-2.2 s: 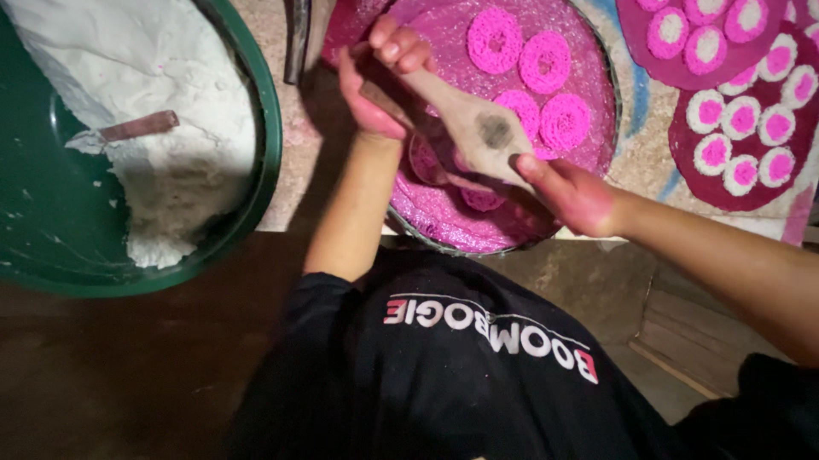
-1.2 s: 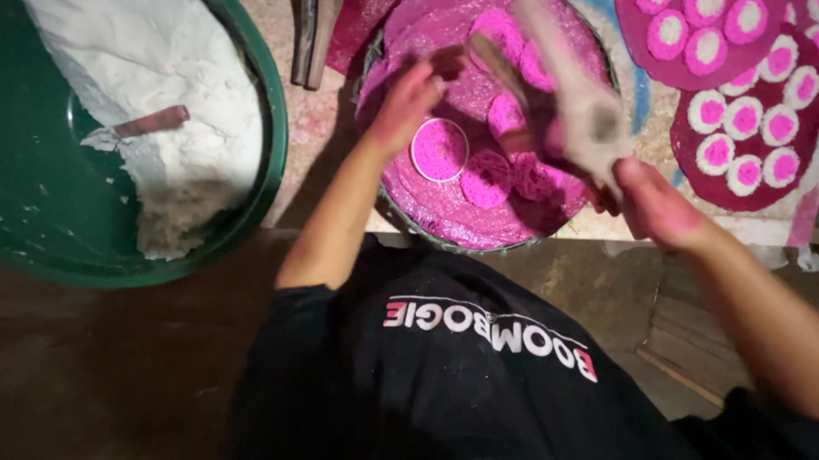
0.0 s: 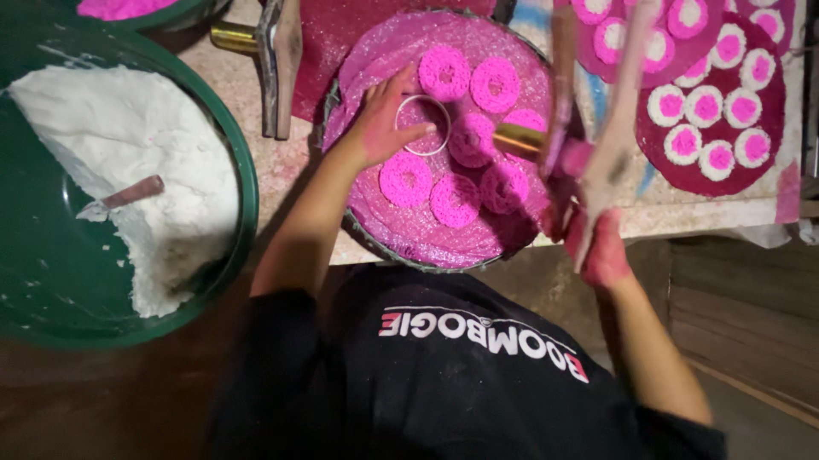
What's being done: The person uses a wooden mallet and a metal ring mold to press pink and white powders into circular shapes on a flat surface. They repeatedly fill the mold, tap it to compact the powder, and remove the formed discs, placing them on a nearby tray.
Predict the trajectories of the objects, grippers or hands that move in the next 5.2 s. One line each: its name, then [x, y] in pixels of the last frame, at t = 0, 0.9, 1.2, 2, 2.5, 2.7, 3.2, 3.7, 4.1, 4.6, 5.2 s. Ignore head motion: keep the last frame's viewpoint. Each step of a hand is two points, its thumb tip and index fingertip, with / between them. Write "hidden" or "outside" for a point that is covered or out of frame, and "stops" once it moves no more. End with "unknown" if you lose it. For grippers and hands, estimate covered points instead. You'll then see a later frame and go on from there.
wooden dough press with pink-stained plunger: [595, 153] [423, 99] [433, 80] [446, 65] [526, 51] [561, 103] [612, 188] [620, 192] [616, 191] [613, 187] [610, 196]
white ring mold: [422, 125] [406, 124] [406, 124] [406, 124] [406, 124] [408, 124] [415, 151] [408, 152] [381, 133] [356, 143] [361, 130]
left hand: [436, 128]/[408, 54] [301, 39]/[333, 52] [325, 19]/[347, 31] [341, 20]/[379, 18] [402, 99]/[419, 68] [409, 130]/[429, 108] [416, 164]/[431, 136] [418, 173]/[397, 111] [398, 166]/[350, 90] [372, 171]/[344, 95] [355, 124]/[331, 72]
right hand: [619, 212]/[565, 194] [460, 113]/[472, 139] [466, 97]/[480, 109] [485, 84]/[488, 101] [542, 91]/[527, 111] [577, 165]/[535, 163] [615, 244]/[569, 219] [622, 249]/[575, 227] [620, 245]/[574, 221] [620, 240]/[577, 198] [615, 253]/[576, 213]

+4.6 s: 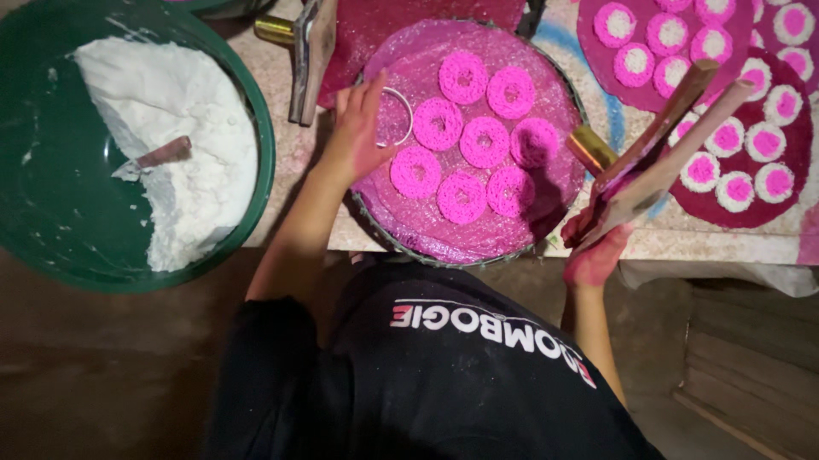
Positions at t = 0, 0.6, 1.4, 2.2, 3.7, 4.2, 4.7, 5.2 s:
wooden dough press with pink-stained plunger: [633, 179] [629, 189] [322, 360] outside outside outside outside outside
wooden-handled knife for pink dough: hidden hidden outside outside outside outside outside [139, 46]
left hand: [397, 149]/[378, 70] [385, 102]/[368, 49] [322, 345]/[339, 311] outside/[69, 279] [10, 189]/[5, 178] outside outside outside
right hand: [637, 230]/[596, 190] [631, 244]/[594, 206] [384, 324]/[365, 280] [136, 327]/[134, 280] outside outside outside [167, 26]/[182, 41]

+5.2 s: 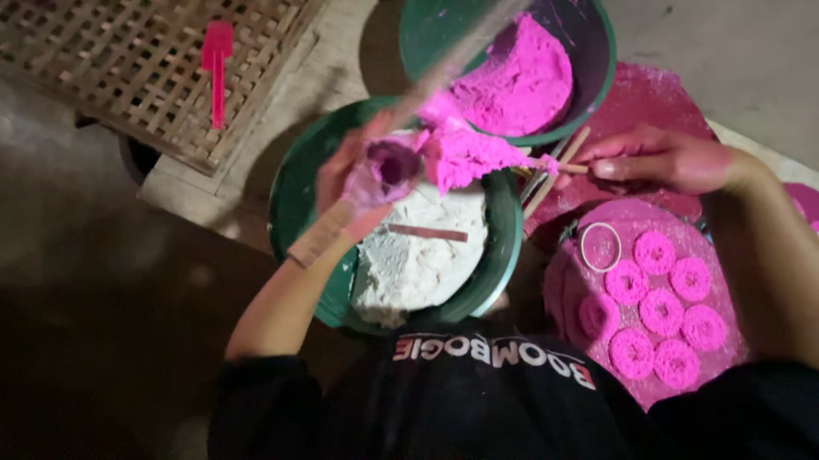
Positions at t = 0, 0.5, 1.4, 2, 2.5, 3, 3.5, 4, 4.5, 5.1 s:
wooden dough press with pink-stained plunger: [403, 147] [425, 186] [381, 125] [363, 98] [530, 176] [580, 345] [644, 284] [788, 327] [758, 291] [661, 286]
round tray with pink liner: [646, 300] [646, 300] [646, 300] [646, 300] [646, 300] [646, 300] [646, 300] [604, 265] [619, 266] [658, 264]
wooden-handled knife for pink dough: [531, 162] [469, 203] [435, 188] [442, 185] [508, 164] [641, 121] hidden hidden hidden hidden
left hand: [364, 139]/[382, 119] [391, 151]/[415, 145] [401, 127]/[369, 83] [367, 103]/[358, 75] [471, 236]/[502, 230] [556, 334]/[560, 299] [596, 295]/[617, 275] [527, 212]/[530, 201] [537, 297]/[527, 273] [578, 195]/[629, 199]
right hand: [598, 168]/[575, 171] [522, 225]/[485, 194] [466, 225]/[442, 179] [482, 216]/[471, 181] [642, 110]/[620, 36] [640, 391]/[662, 371] [672, 378]/[639, 330] [726, 384]/[742, 346] [715, 355]/[713, 317] [705, 306]/[645, 337]

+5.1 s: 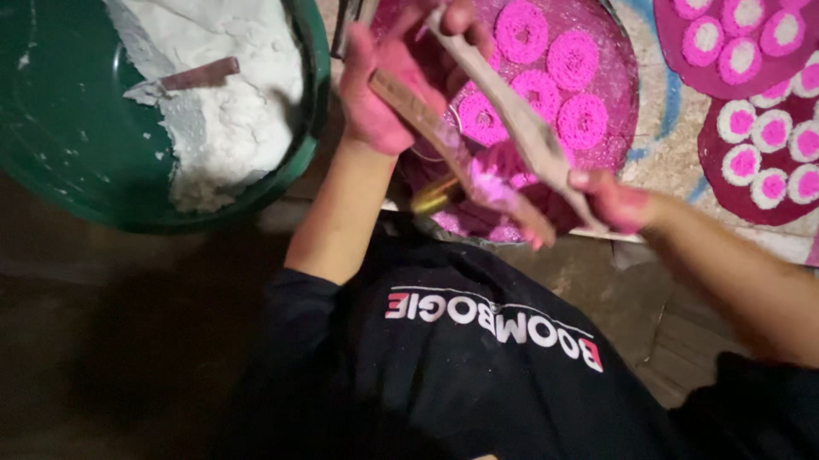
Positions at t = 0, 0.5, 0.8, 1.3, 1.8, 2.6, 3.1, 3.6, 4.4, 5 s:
wooden dough press with pink-stained plunger: [505, 151] [465, 87] [472, 92] [441, 87] [465, 69] [586, 89] [629, 144] [619, 152] outside outside
wood and metal dough press with white plunger: [348, 19] [348, 19] [348, 19] [348, 19] [348, 19] [348, 19] [348, 19] [348, 19] [348, 19] outside
white ring mold: [431, 137] [431, 137] [431, 137] [431, 137] [431, 137] [420, 130] [419, 140] [421, 144] [354, 205] [339, 180]
left hand: [340, 14]/[433, 8] outside/[347, 2] [335, 5]/[360, 6] outside/[332, 1] outside [399, 143]/[422, 99] [411, 157]/[435, 121] [430, 182]/[404, 89] [372, 235]/[344, 161] [361, 210]/[331, 161]
right hand: [568, 165]/[511, 208] [518, 103]/[523, 138] [517, 107]/[535, 153] [478, 114]/[492, 148] [506, 95]/[514, 136] [601, 157]/[542, 124] [630, 217]/[572, 182] [620, 220]/[562, 189] outside outside

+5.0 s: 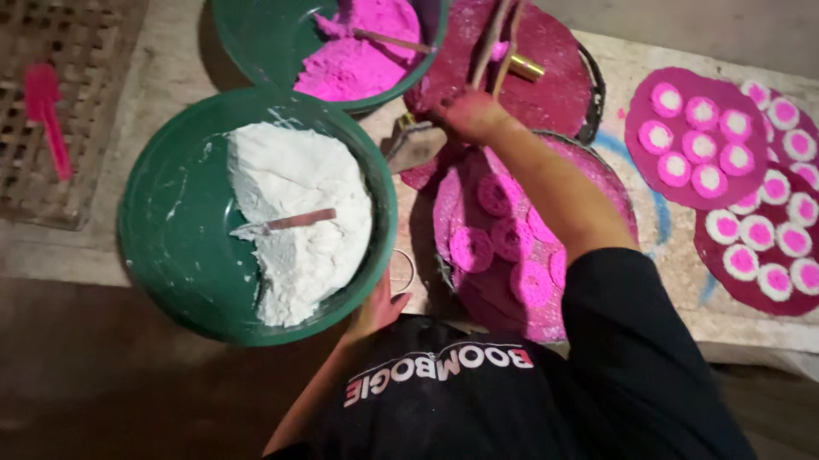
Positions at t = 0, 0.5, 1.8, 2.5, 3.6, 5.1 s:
wood and metal dough press with white plunger: [416, 141] [555, 129] [507, 181] [568, 173] outside outside
left hand: [411, 295]/[387, 257] [449, 158]/[453, 126] [435, 126]/[443, 138] [455, 215]/[446, 181] outside [86, 228]/[30, 206]
right hand: [457, 133]/[436, 111] [580, 138]/[567, 157] [525, 194]/[529, 203] [556, 202]/[550, 185] [225, 304]/[217, 285] [206, 185]/[208, 172]

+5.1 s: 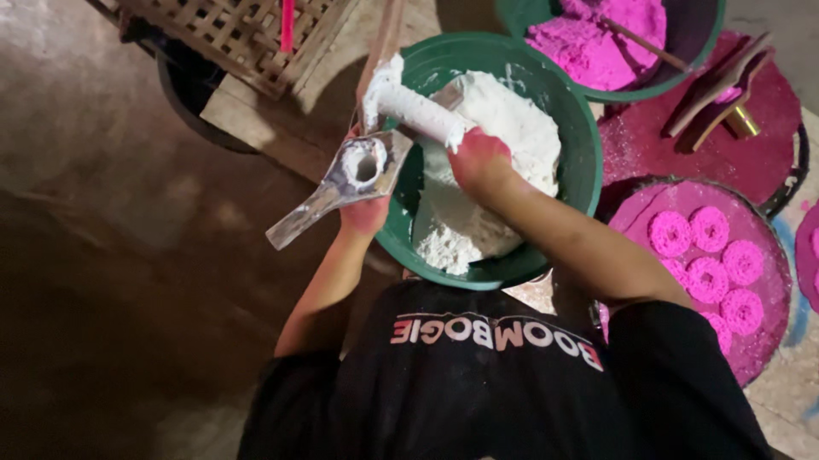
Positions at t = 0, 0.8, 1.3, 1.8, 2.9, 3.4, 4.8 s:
wood and metal dough press with white plunger: [371, 147] [415, 165] [417, 161] [382, 139] [382, 114] [325, 58] outside
wooden-handled knife for white dough: hidden [512, 181] [470, 184] [441, 164] [465, 158] [431, 190] [690, 295]
left hand: [393, 164]/[368, 131] [426, 167]/[414, 101] [426, 174]/[432, 146] [403, 165]/[402, 123] [415, 102]/[396, 46] [364, 83]/[355, 58] [791, 281]/outside
right hand: [457, 154]/[461, 143] [557, 189]/[530, 189] [554, 225]/[535, 204] [549, 208]/[529, 185] [493, 199]/[484, 167] [478, 226]/[458, 188] outside/[805, 407]

